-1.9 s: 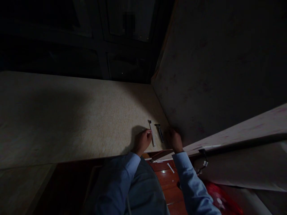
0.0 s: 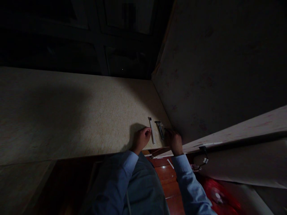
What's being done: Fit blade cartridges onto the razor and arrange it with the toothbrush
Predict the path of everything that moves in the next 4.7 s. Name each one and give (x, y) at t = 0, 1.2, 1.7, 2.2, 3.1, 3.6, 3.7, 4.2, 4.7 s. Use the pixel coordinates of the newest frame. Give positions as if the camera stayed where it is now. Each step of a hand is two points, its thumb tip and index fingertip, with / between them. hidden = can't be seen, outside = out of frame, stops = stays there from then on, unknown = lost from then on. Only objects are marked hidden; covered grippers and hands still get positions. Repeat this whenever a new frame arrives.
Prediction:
silver and dark razor handle: (161, 130) (161, 130) (161, 130) (161, 130) (161, 130) (161, 130) (161, 130) (160, 130) (120, 131)
dark razor blade cartridge: (157, 122) (157, 122) (157, 122) (157, 122) (157, 122) (157, 122) (157, 122) (157, 122) (116, 124)
left hand: (150, 131)/(152, 131) (110, 130)/(112, 128) (108, 131)/(110, 129) (109, 131)/(110, 129) (108, 131)/(108, 128) (108, 131)/(108, 128) (108, 131)/(108, 128) (108, 131)/(110, 129) (115, 131)/(116, 130)
right hand: (166, 132)/(164, 129) (128, 137)/(126, 139) (128, 141)/(126, 140) (128, 141)/(126, 141) (127, 141)/(125, 142) (138, 140)/(133, 139) (149, 137)/(146, 134) (159, 133)/(160, 134) (120, 138)/(122, 139)

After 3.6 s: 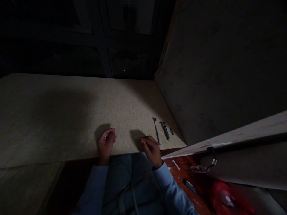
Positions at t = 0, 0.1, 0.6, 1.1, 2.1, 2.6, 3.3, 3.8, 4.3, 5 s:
silver and dark razor handle: (166, 131) (166, 131) (166, 130) (125, 132) (113, 130) (98, 129) (97, 135) stops
dark razor blade cartridge: (163, 122) (163, 122) (163, 122) (122, 125) (114, 123) (100, 124) stops
left hand: (114, 132)/(114, 130) (114, 132)/(114, 130) (114, 132)/(115, 130) (121, 132)/(121, 131) (113, 132)/(114, 129) (98, 131)/(98, 132) (127, 135)/(129, 131) (130, 138)/(133, 137) stops
right hand: (143, 141)/(139, 140) (155, 137)/(151, 135) (165, 133)/(166, 135) (126, 139)/(128, 140) (170, 129)/(170, 125) (168, 128)/(166, 125) (174, 132)/(171, 133) (168, 125)/(164, 126) stops

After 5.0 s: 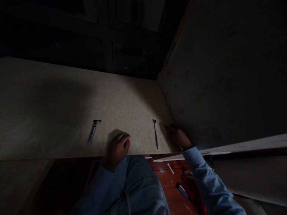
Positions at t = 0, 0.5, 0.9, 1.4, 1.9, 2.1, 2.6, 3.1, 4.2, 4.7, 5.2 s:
white toothbrush: (157, 134) (155, 131) (133, 132) (105, 136) (107, 134) stops
blade cartridge in clear case: hidden hidden (149, 133) (119, 133) (117, 132) (117, 131) stops
dark razor blade cartridge: (97, 121) (97, 121) (97, 121) (97, 121) (97, 121) (97, 121) (97, 121) (97, 121) hidden (98, 122) (91, 121)
left hand: (128, 139)/(131, 138) (161, 138)/(157, 132) (131, 138)/(133, 137) (103, 142)/(106, 140) (107, 141)/(109, 135) (107, 140)/(109, 134) (98, 141)/(97, 135) (80, 135)/(78, 141) (108, 129)/(105, 120) (96, 132)/(92, 129) (92, 135)/(94, 134)
right hand: (169, 131)/(165, 129) (165, 130)/(165, 124) (149, 135)/(149, 127) (117, 136)/(118, 127) (115, 134)/(116, 125) (115, 134)/(117, 125) (116, 136)/(118, 127) (152, 135)/(154, 138) (154, 138)/(155, 143) stops

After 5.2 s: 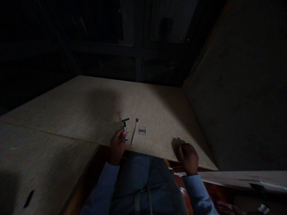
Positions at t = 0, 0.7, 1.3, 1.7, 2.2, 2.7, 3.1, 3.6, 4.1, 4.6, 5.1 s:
silver and dark razor handle: (126, 131) (157, 142) (153, 143) (153, 148) (152, 147) (152, 149) (154, 147) (154, 143) (156, 144) (153, 140) (154, 133)
dark razor blade cartridge: (126, 120) (159, 130) (156, 136) (159, 140) (159, 141) (165, 140) (169, 139) stops
left hand: (126, 131)/(127, 130) (161, 143)/(161, 135) (152, 137)/(156, 144) (154, 140)/(156, 148) (156, 140)/(155, 150) (156, 141)/(156, 150) (156, 140)/(160, 146) (157, 138)/(158, 138) (157, 136)/(159, 137) (154, 133)/(154, 134) (156, 133)/(155, 136)
right hand: (178, 145)/(180, 150) (179, 145)/(179, 150) (174, 143)/(172, 142) (158, 144)/(157, 138) (159, 145)/(159, 139) (164, 144)/(164, 138) (171, 141)/(169, 137) (172, 141)/(170, 136) (171, 141)/(171, 135) stops

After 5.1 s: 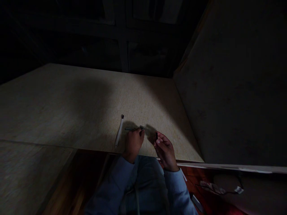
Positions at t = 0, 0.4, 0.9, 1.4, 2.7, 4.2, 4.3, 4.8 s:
white toothbrush: (119, 131) (119, 131) (113, 131) (117, 141) (151, 147) (140, 138) (140, 138) (141, 134)
dark razor blade cartridge: (156, 136) (156, 137) (156, 136) (156, 136) (155, 137) (148, 130) (149, 129) (148, 127)
left hand: (144, 131)/(143, 134) (128, 128)/(125, 126) (117, 131)/(117, 131) (123, 137)/(121, 134) (153, 148)/(155, 138) (145, 136)/(146, 127) (145, 135)/(146, 126) (144, 130)/(145, 122)
right hand: (157, 141)/(157, 133) (157, 141)/(157, 134) (157, 141)/(158, 134) (157, 140)/(158, 134) (159, 142)/(155, 135) (150, 130)/(146, 125) (150, 130)/(146, 124) (149, 128)/(148, 123)

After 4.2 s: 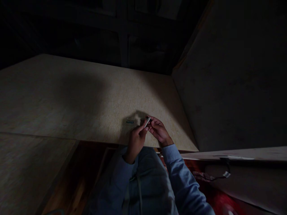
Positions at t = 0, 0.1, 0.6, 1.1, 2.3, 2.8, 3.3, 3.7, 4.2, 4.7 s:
white toothbrush: (145, 126) (145, 126) (144, 121) (146, 126) (143, 129) (143, 129) (141, 132) (142, 132) (138, 132) (138, 138)
dark razor blade cartridge: (149, 122) (151, 121) (149, 119) (150, 123) (149, 123) (149, 124) (149, 124) (147, 126) (145, 126) (145, 129)
left hand: (147, 128)/(147, 120) (147, 127)/(148, 119) (145, 123)/(145, 115) (146, 129)/(147, 120) (145, 131)/(145, 122) (145, 131)/(145, 123) (148, 131)/(146, 125) (149, 130)/(147, 126) (144, 127)/(144, 125) (146, 129)/(144, 133)
right hand: (151, 122)/(147, 117) (151, 122)/(147, 117) (151, 120)/(149, 116) (150, 123)/(147, 117) (154, 126)/(148, 120) (154, 126)/(148, 121) (152, 127)/(148, 121) (148, 129)/(147, 124) (147, 129)/(147, 127) (148, 136)/(144, 123)

